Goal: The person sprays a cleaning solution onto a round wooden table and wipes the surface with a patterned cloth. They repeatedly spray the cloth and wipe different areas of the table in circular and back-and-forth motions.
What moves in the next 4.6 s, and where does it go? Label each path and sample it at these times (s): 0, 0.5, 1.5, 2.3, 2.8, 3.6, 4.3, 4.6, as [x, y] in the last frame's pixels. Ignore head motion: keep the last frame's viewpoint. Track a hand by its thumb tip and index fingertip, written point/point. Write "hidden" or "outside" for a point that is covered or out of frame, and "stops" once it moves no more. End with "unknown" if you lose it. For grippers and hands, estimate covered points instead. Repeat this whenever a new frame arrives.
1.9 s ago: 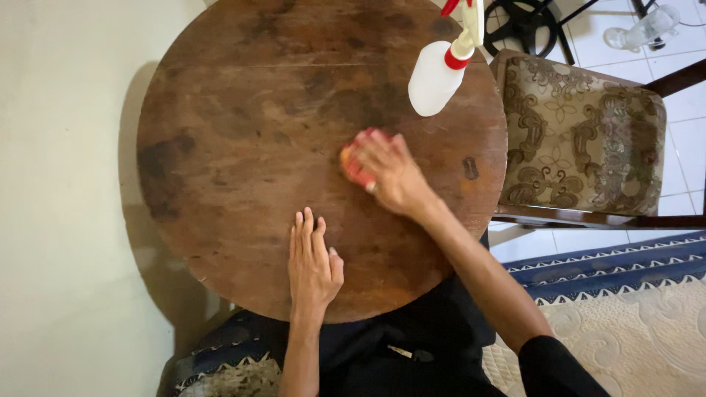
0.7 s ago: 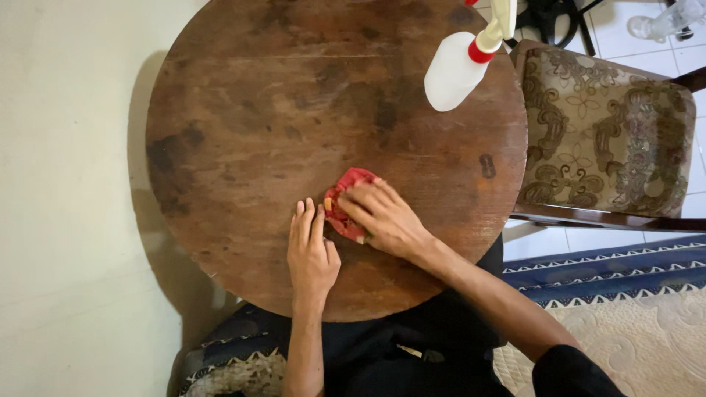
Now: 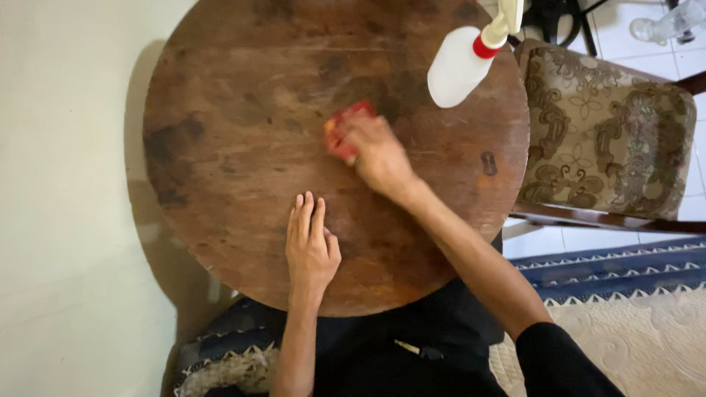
red patterned cloth: [351, 129] [372, 161] [351, 155] [334, 121] [334, 127] [372, 184] [435, 148] [508, 71]
white spray bottle with red nozzle: [467, 61] [467, 61] [461, 67] [431, 209] [438, 214] [407, 21] stops
left hand: [323, 230]/[318, 199] [307, 176]/[306, 155] [293, 159]/[324, 129] [274, 131]/[305, 94] [268, 137]/[300, 98] [328, 171]/[360, 154] [346, 150]/[339, 138] [358, 186]/[327, 165]
right hand: [352, 156]/[342, 128] [390, 150]/[370, 144] [459, 32]/[442, 22] [411, 199]/[412, 181] [438, 196]/[428, 183] unknown

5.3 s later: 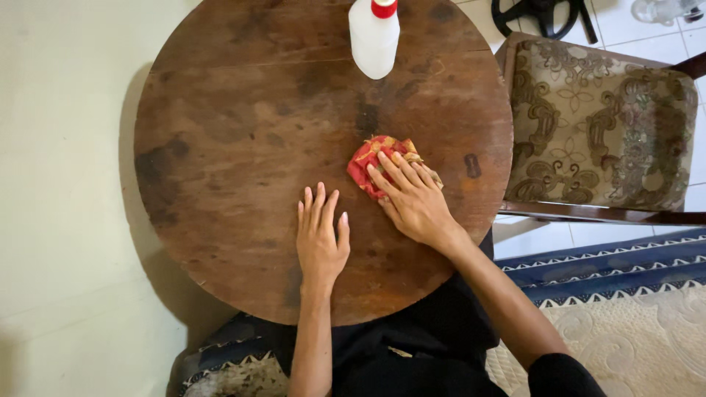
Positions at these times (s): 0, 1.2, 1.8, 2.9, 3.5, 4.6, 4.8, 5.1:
red patterned cloth: [386, 165] [414, 92] [400, 126] [450, 67] [417, 163] [478, 157] [476, 129] [475, 49]
right hand: [382, 199]/[371, 166] [411, 117]/[415, 87] [405, 152]/[402, 116] [433, 95]/[439, 61] [414, 191]/[409, 159] [462, 184]/[470, 150] [457, 156]/[468, 121] [455, 74]/[469, 41]

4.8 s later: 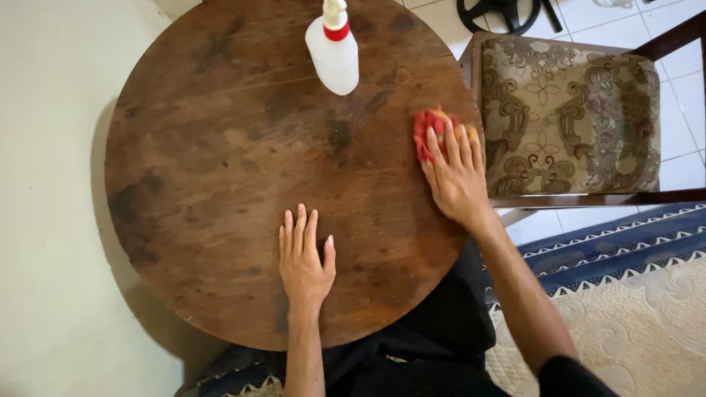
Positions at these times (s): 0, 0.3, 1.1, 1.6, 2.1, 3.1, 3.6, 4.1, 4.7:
red patterned cloth: [440, 136] [432, 57] [396, 166] [418, 79] [390, 132] [392, 113] [390, 142] [392, 105] [365, 180]
left hand: [329, 237]/[313, 211] [330, 236]/[317, 211] [344, 217]/[326, 192] [368, 204]/[354, 174] [356, 199]/[350, 173] [359, 206]/[348, 177] [359, 209]/[350, 180] [351, 210]/[346, 180] [345, 216]/[340, 180]
right hand: [426, 163]/[432, 129] [416, 83]/[425, 50] [393, 197]/[388, 163] [409, 104]/[409, 74] [389, 159]/[384, 129] [389, 139]/[385, 112] [376, 168]/[380, 133] [382, 133]/[380, 104] [367, 209]/[356, 178]

